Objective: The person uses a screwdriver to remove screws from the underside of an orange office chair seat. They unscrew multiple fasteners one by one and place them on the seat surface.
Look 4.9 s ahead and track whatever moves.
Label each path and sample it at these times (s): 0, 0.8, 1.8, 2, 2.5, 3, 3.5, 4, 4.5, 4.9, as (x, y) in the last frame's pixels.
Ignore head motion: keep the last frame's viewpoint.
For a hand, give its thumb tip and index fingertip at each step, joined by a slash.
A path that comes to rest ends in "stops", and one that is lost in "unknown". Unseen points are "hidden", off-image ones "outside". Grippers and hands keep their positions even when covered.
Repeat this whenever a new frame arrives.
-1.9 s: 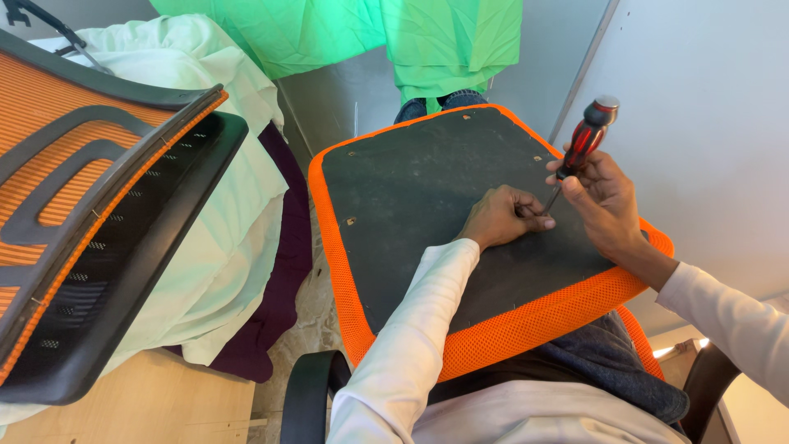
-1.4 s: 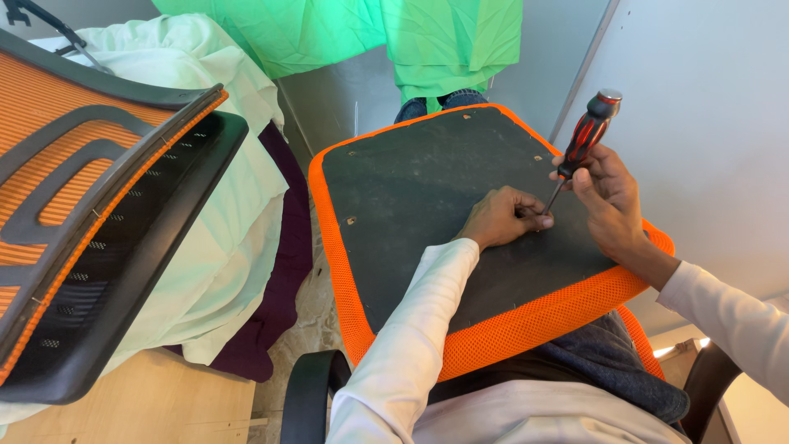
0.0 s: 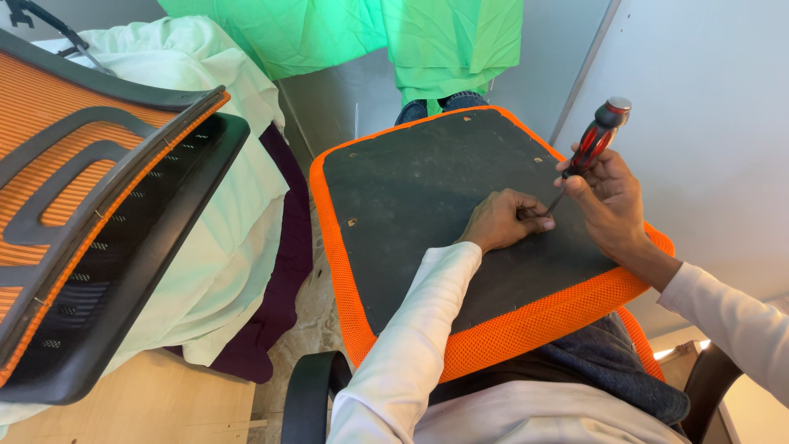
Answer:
right hand: (570, 178)/(574, 149) (580, 171)/(574, 148) (574, 175)/(573, 146) (584, 170)/(577, 150) (583, 171)/(578, 144) (583, 172)/(580, 144) (575, 174)/(575, 151) (573, 176)/(574, 149) (582, 174)/(572, 151) (575, 178)/(578, 151)

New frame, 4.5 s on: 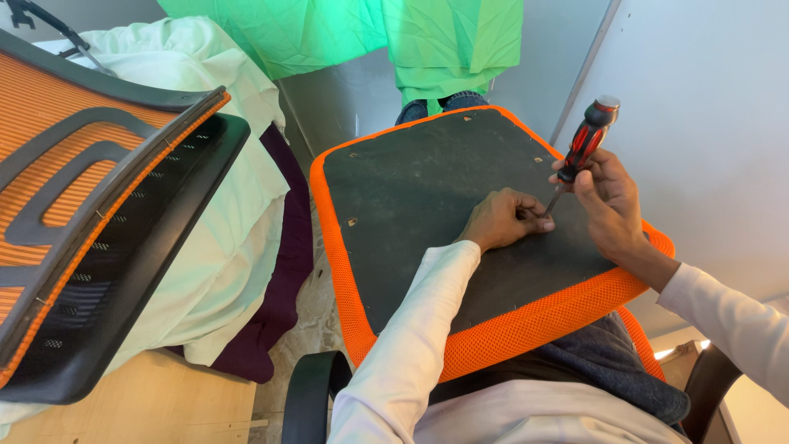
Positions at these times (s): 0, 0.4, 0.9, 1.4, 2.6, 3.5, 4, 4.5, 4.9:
red and black screwdriver: (582, 148) (591, 149) (596, 149) (597, 153) (593, 144) (596, 145) stops
right hand: (582, 173)/(572, 150) (575, 177)/(578, 150) (574, 176)/(581, 149) (570, 179)/(574, 150) (577, 172)/(580, 144) (578, 170)/(584, 144) (580, 170)/(584, 138) (579, 169)/(581, 142) (578, 170)/(588, 137)

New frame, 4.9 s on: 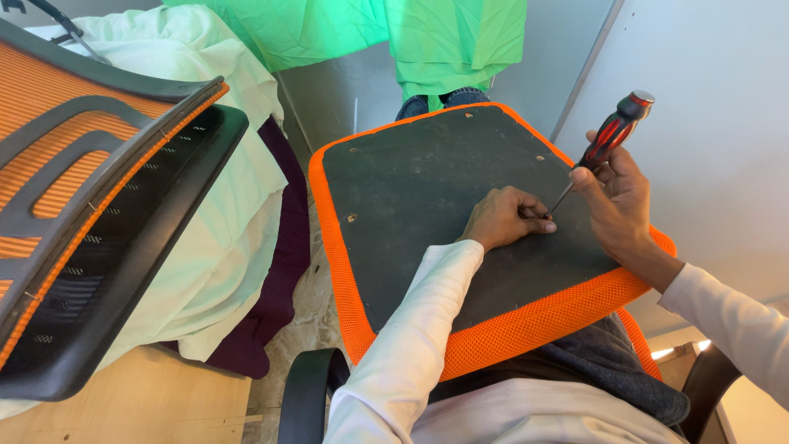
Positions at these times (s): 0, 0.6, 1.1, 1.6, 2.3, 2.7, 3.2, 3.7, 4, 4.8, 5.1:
right hand: (579, 171)/(588, 138) (576, 175)/(582, 150) (575, 173)/(583, 149) (579, 168)/(586, 141) (571, 175)/(573, 147) (574, 173)/(571, 147) (582, 170)/(582, 143) (583, 169)/(585, 140) (573, 171)/(584, 139) stops

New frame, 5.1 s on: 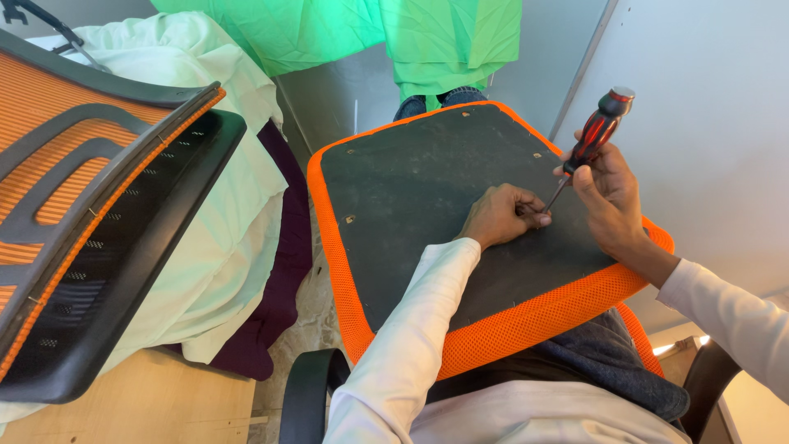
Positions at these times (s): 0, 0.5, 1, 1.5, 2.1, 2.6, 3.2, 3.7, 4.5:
right hand: (580, 168)/(578, 141) (582, 167)/(578, 138) (588, 162)/(585, 137) (567, 175)/(575, 142) (571, 174)/(574, 144) (576, 173)/(575, 142) (578, 169)/(568, 143) (565, 178)/(573, 145) (568, 177)/(575, 163)

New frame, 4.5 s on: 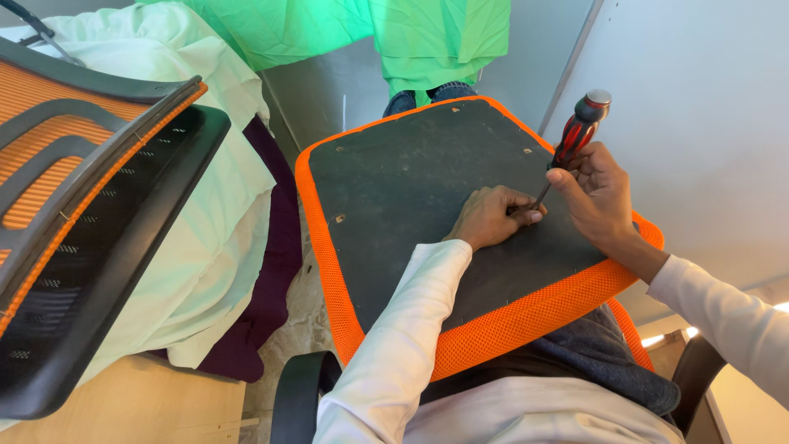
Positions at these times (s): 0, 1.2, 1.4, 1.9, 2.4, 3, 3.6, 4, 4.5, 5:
red and black screwdriver: (572, 142) (565, 139) (559, 140) (570, 141) (571, 143) (579, 142) (594, 143) (583, 142) (574, 143) (573, 143)
small dark screw: (534, 208) (534, 210) (530, 213) (533, 210) (534, 213) (530, 213) (513, 206) (503, 192) (484, 202) hidden
left hand: (539, 217)/(540, 210) (542, 224)/(536, 212) (538, 224)/(540, 213) (545, 225)/(533, 213) (547, 226)/(537, 213) (538, 227)/(536, 211) (521, 216)/(521, 202) (505, 191)/(507, 192) (493, 171)/(501, 175) (514, 203)/(507, 197)
right hand: (554, 173)/(562, 159) (566, 165)/(552, 145) (560, 168)/(552, 142) (553, 172)/(548, 155) (554, 173)/(547, 154) (566, 167)/(560, 142) (576, 157)/(573, 138) (567, 160)/(562, 143) (561, 160)/(560, 157) (563, 160)/(560, 155)

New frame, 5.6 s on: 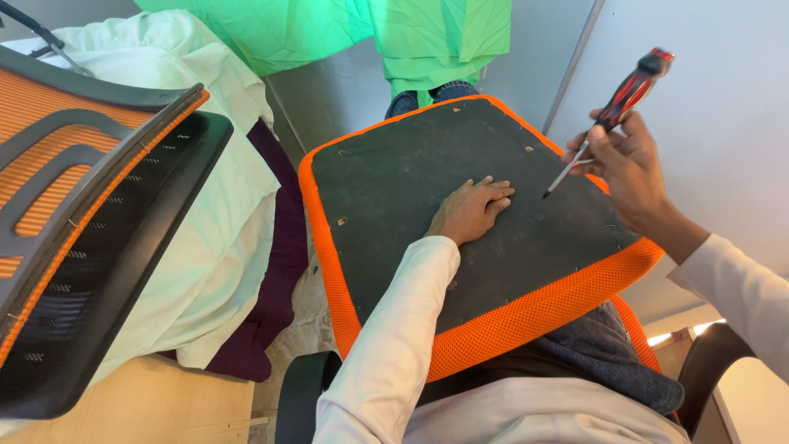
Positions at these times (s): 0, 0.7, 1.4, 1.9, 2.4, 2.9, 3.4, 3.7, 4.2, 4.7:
red and black screwdriver: (611, 115) (585, 148) (569, 164) (578, 142) (560, 145) (546, 139) (541, 128) (543, 137) (543, 160) (545, 183)
orange chair seat with black underside: (460, 223) (460, 223) (460, 223) (467, 202) (471, 206) (471, 206) (464, 204) stops
left hand: (507, 201)/(511, 191) (511, 207)/(512, 189) (509, 205)/(512, 189) (498, 198)/(504, 185) (496, 209)/(509, 200) (503, 207)/(515, 201) (514, 204)/(525, 193) (514, 205)/(521, 198) (491, 229)/(497, 207) (474, 209)/(481, 200)
right hand: (599, 129)/(595, 119) (558, 181)/(567, 153) (540, 199)/(557, 166) (555, 176)/(575, 146) (545, 174)/(561, 150) (541, 171)/(550, 144) (540, 162)/(545, 127) (536, 164)/(546, 137) (527, 180)/(531, 143) (516, 187)/(532, 154)

